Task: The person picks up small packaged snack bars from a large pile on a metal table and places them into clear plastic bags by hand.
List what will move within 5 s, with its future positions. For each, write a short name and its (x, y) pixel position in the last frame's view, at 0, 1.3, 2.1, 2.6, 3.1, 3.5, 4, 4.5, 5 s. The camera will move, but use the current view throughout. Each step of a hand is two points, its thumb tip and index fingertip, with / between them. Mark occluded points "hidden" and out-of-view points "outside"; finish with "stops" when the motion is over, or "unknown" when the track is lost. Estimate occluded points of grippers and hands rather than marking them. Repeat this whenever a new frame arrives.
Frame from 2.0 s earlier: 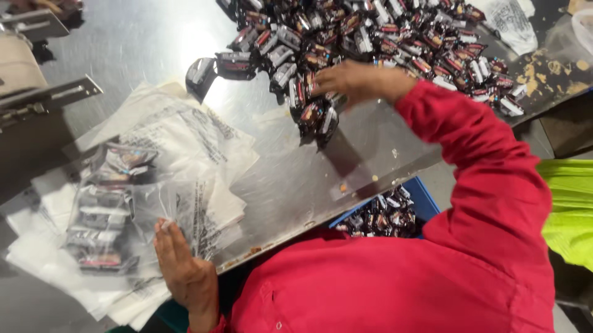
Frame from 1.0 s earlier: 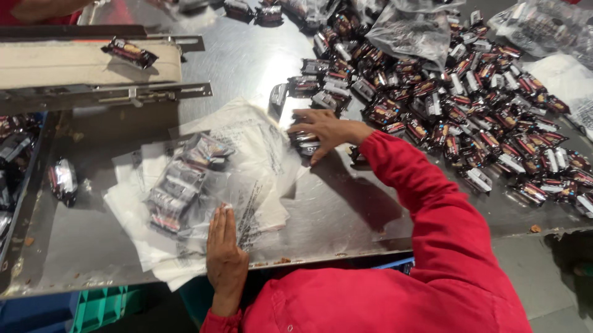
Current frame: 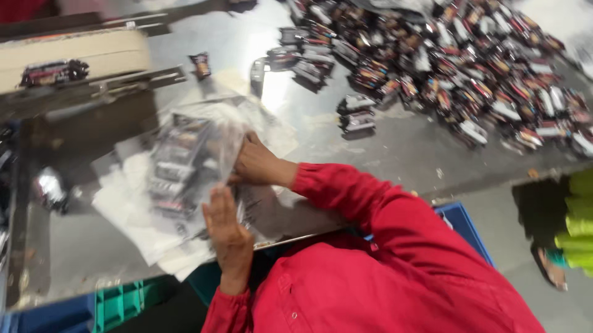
clear printed plastic bag: (193, 168) (223, 171) (227, 176) (227, 171) (229, 172) (230, 179) (227, 178) (227, 173) (215, 176)
bunch of dark wrapped snack bars: (222, 153) (249, 157) (249, 157) (249, 157) (249, 157) (249, 157) (249, 157) hidden hidden
bunch of dark wrapped snack bars: hidden hidden hidden hidden (404, 98) (392, 114) (397, 123) (379, 116) (359, 113)
left hand: (236, 229)/(228, 194) (257, 211)/(255, 208) (261, 221)/(259, 204) (257, 227)/(258, 195) (257, 225)/(260, 195) (256, 226)/(258, 198) (255, 225)/(255, 196) (248, 213)/(247, 186) (233, 223)/(235, 181)
right hand: (227, 182)/(224, 157) (351, 54)/(371, 29) (255, 55)/(246, 37) (442, 49)/(453, 57) (375, 94)/(390, 73) (381, 100)/(380, 92) (378, 124)/(394, 103) (372, 126)/(380, 100) (355, 130)/(351, 97)

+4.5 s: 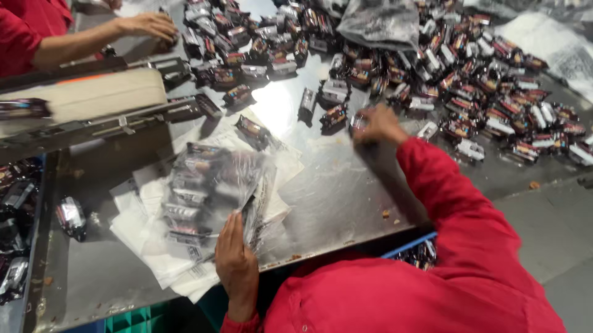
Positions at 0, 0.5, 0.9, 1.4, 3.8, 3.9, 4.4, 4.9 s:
clear printed plastic bag: (215, 199) (202, 204) (194, 212) (201, 215) outside hidden hidden hidden
bunch of dark wrapped snack bars: (363, 128) (342, 127) (233, 223) (227, 227) hidden hidden hidden hidden
left hand: (240, 237)/(237, 210) (225, 250)/(223, 206) (232, 264)/(208, 225) (249, 260)/(240, 227) (245, 240)/(239, 222) (248, 246)/(240, 226) (244, 236)/(231, 223) (229, 235)/(222, 226)
right hand: (358, 138)/(362, 113) (340, 144)/(332, 113) (244, 247)/(216, 223) (246, 252)/(222, 236) outside outside (211, 232)/(200, 225) (202, 254)/(183, 238)

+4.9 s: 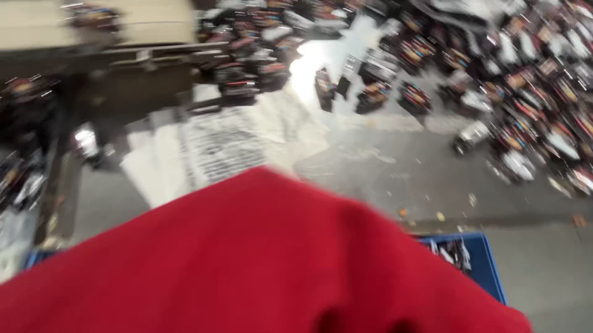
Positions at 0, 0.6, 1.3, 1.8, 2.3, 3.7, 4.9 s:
clear printed plastic bag: (227, 148) (222, 188) (249, 183) (238, 186) (228, 175) (230, 186) (253, 175)
bunch of dark wrapped snack bars: hidden (361, 91) (361, 91) (347, 92) (274, 160) (248, 270) (250, 166)
left hand: (236, 210)/(231, 200) (237, 242)/(240, 240) (240, 231)/(241, 226) (238, 232)/(237, 226) (241, 220)/(235, 204) (226, 235)/(230, 218) (263, 239)/(263, 202)
right hand: (206, 225)/(191, 205) (227, 189)/(214, 164) (348, 54)/(334, 38) (355, 111)/(346, 84) (299, 175)/(274, 151) (282, 261)/(245, 240) (246, 183)/(243, 147)

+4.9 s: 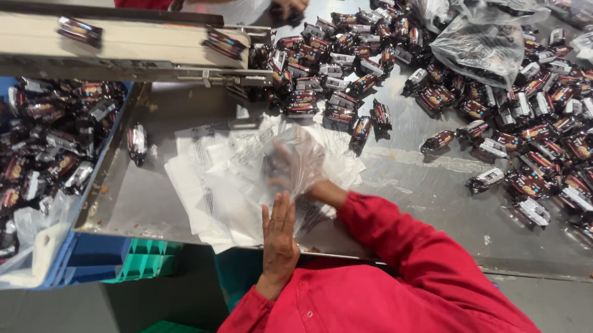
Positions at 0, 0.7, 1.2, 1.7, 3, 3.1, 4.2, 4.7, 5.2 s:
clear printed plastic bag: (283, 176) (279, 174) (280, 162) (276, 170) (254, 177) (254, 176) (252, 180) (263, 177) (255, 172)
bunch of dark wrapped snack bars: (281, 166) (261, 149) (261, 149) (261, 149) hidden hidden hidden hidden hidden
bunch of dark wrapped snack bars: (372, 122) (372, 122) (399, 123) (375, 124) (221, 184) (224, 188) stops
bunch of dark wrapped snack bars: hidden hidden hidden hidden hidden hidden (370, 127) (298, 198) (278, 161)
left hand: (284, 235)/(290, 200) (272, 228)/(277, 196) (273, 219)/(281, 188) (273, 222)/(281, 190) (269, 234)/(272, 201) (265, 236)/(267, 200) (256, 227)/(257, 197) (271, 225)/(278, 190) (278, 232)/(291, 198)
right hand: (272, 183)/(275, 149) (377, 112)/(382, 99) (385, 117)/(409, 102) (362, 125)/(373, 114) (275, 181)/(265, 165) (289, 175)/(281, 160) (371, 150)/(363, 125) (302, 223)/(282, 203) (271, 180)/(268, 151)

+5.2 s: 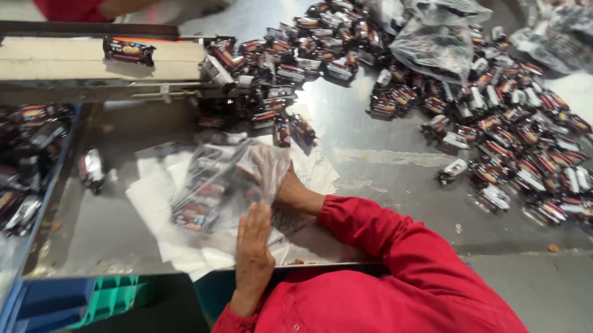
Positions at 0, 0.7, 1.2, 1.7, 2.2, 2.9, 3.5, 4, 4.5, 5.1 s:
clear printed plastic bag: (232, 185) (238, 178) (248, 178) (218, 201) (225, 196) (219, 204) (357, 60) hidden hidden (456, 10)
bunch of dark wrapped snack bars: (392, 102) (376, 96) (346, 141) (250, 235) (227, 232) hidden hidden hidden hidden hidden
left hand: (261, 245)/(271, 208) (260, 242)/(267, 214) (263, 238)/(265, 208) (247, 237)/(237, 196) (263, 246)/(264, 216) (249, 248)/(232, 236) (282, 234)/(270, 205) (253, 233)/(248, 216) (261, 230)/(259, 211) (277, 229)/(266, 204)
right hand: (249, 191)/(243, 162) (362, 108)/(371, 90) (334, 166)/(333, 131) (243, 213)/(230, 185) (275, 233)/(254, 229) (231, 226)/(206, 227) (370, 40)/(353, 50) unknown

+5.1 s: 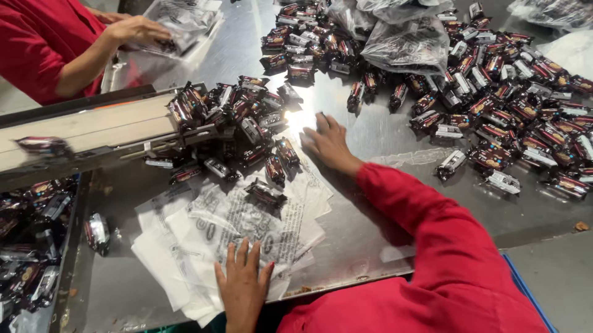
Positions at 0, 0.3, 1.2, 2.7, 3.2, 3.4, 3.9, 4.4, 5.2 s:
clear printed plastic bag: (250, 227) (250, 227) (245, 228) (219, 233) (228, 222) (223, 226) (242, 218) (233, 225) (245, 229)
bunch of dark wrapped snack bars: (315, 130) (320, 151) hidden hidden hidden hidden hidden hidden hidden
bunch of dark wrapped snack bars: hidden hidden hidden (180, 188) (237, 226) (237, 221) (259, 266) (254, 270) (218, 222)
left hand: (272, 265)/(256, 242) (264, 268)/(255, 251) (263, 265)/(260, 257) (222, 297)/(224, 283) (243, 266)/(242, 262) (236, 268)/(239, 254) (230, 285)/(228, 254) (241, 288)/(231, 252) (241, 292)/(227, 258)
right hand: (308, 143)/(307, 128) (328, 97)/(338, 84) (290, 197)/(274, 172) (169, 193)/(158, 179) (253, 251)/(229, 222) (249, 247)/(229, 219) (282, 275)/(247, 259) (272, 285)/(238, 273) (276, 195)/(258, 171)

